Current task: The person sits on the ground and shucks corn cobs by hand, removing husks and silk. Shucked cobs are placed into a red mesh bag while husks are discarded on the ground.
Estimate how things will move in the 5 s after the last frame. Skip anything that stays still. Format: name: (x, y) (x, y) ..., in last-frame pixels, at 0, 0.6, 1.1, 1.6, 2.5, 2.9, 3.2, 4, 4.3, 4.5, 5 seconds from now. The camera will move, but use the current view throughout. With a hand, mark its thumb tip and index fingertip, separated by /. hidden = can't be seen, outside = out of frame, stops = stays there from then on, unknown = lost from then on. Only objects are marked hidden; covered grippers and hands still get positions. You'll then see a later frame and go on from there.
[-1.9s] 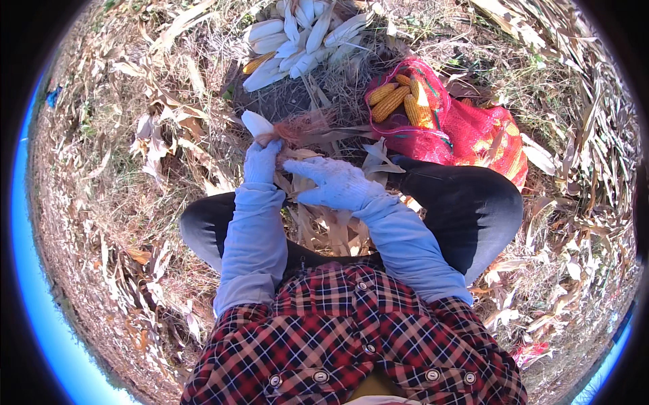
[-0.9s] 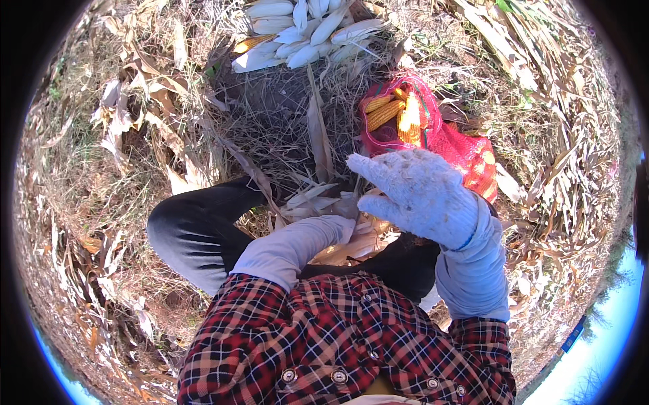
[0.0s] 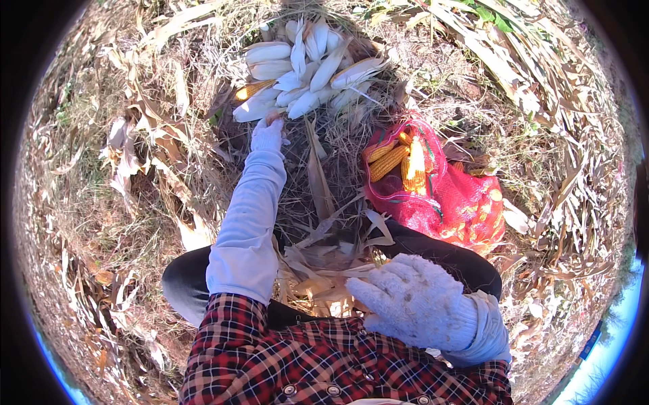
short yellow corn ear: (328, 68) (332, 59) (293, 89) (270, 163) (265, 235) (278, 236) (287, 228) (319, 226) (345, 195) (309, 220) (293, 242)
left hand: (277, 117)/(278, 116) (326, 86)/(312, 77) (288, 107)/(288, 108) (302, 201)/(296, 179) (266, 180)/(278, 169) (269, 178)/(283, 167) (270, 176)/(280, 163) (324, 291)/(342, 284) (290, 249)/(306, 238) (292, 200)/(295, 182) (289, 192)/(294, 181)
right hand: (372, 326)/(359, 286) (396, 299)/(380, 260) (375, 312)/(363, 271) (319, 215)/(320, 175) (295, 228)/(293, 215) (308, 214)/(297, 205) (321, 193)/(300, 193) (353, 155)/(331, 165) (368, 152)/(349, 157) (326, 181)/(318, 179) (299, 213)/(300, 200)

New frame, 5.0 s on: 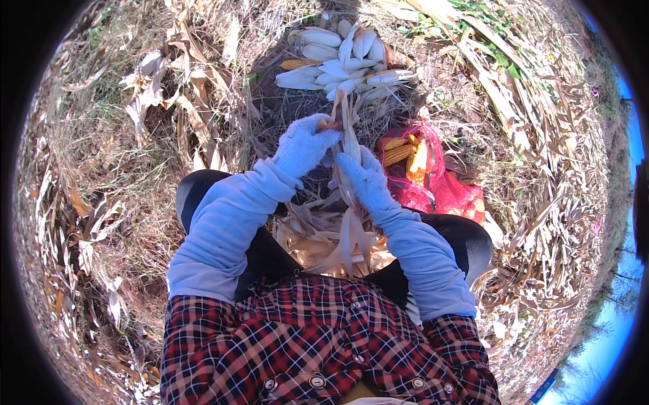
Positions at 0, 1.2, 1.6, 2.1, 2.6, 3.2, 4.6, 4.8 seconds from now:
short yellow corn ear: (349, 162) (369, 156) (384, 156) (372, 152) (334, 137) (332, 138) (328, 154) (342, 158)
pale peeled corn husk bunch: hidden hidden hidden hidden (369, 150) (350, 177) (331, 233) (331, 233)
left hand: (338, 135)/(342, 131) (352, 150)/(360, 146) (321, 170)/(315, 162) (356, 180)/(356, 148) (342, 136)/(333, 120) (331, 120)/(328, 111) (323, 107)/(345, 121) (336, 113)/(354, 124)
right hand: (339, 156)/(337, 150) (390, 136)/(370, 136) (426, 129)/(403, 128) (401, 134)/(382, 130) (399, 136)/(376, 133) (336, 179)/(344, 151) (340, 170)/(324, 163) (341, 172)/(334, 149)

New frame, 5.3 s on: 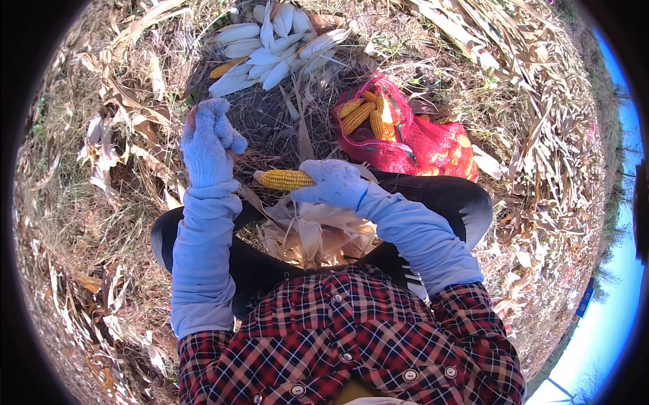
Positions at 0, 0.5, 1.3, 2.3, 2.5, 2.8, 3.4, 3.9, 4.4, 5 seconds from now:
short yellow corn ear: (290, 180) (378, 110) (382, 127) (382, 127) (382, 127) (382, 127) (382, 127) hidden hidden hidden
long yellow corn ear: (322, 44) (322, 44) (322, 44) (322, 44) (322, 44) (326, 41) (258, 79) (328, 132) (323, 150) (281, 185)
long white corn husk bunch: hidden hidden hidden hidden hidden hidden (238, 76) (291, 116) (247, 127) (182, 145)
left hand: (206, 103)/(224, 102) (230, 110)/(245, 110) (257, 118)/(262, 113) (285, 69)/(281, 67) (304, 53)/(302, 43) (313, 60)/(307, 46) (244, 105)/(250, 105) (287, 173)/(300, 160) (268, 149)/(272, 140) (203, 150)/(220, 149)
right hand: (294, 192)/(309, 171) (367, 128)/(370, 122) (342, 99)/(352, 86) (400, 197)/(389, 165) (404, 191)/(389, 156) (410, 197)/(386, 166) (390, 204)/(376, 169) (347, 130)/(337, 116) (335, 120)/(325, 124) (306, 198)/(302, 171)

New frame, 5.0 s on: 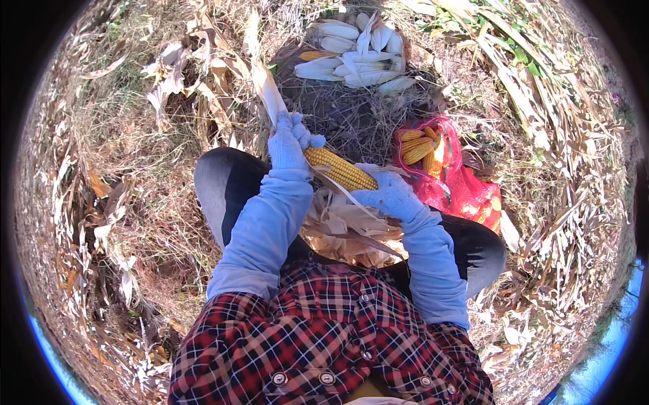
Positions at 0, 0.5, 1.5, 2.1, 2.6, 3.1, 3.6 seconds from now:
long yellow corn ear: (341, 169) (365, 157) (451, 149) (436, 148) (427, 119) stops
long white corn husk bunch: (271, 97) (311, 95) (355, 212) (366, 214) (373, 211) (361, 217) (355, 201)
single white husk leaf: hidden hidden (462, 200) (462, 200) (445, 170) (541, 148) hidden
red mesh bag: (446, 177) (446, 177) (446, 177) (446, 177) (461, 176) (446, 175) (446, 175)
left hand: (280, 113)/(296, 118) (309, 112)/(319, 115) (359, 217)/(366, 196) (344, 227)/(357, 207) (345, 224)/(354, 205) (339, 221)/(342, 217) (321, 143)/(320, 131)
right hand: (355, 191)/(357, 169) (370, 172)/(360, 170) (450, 149)/(434, 149) (429, 147)/(422, 151) (387, 164)/(386, 168) (490, 138)/(494, 129) (488, 193)/(481, 192)

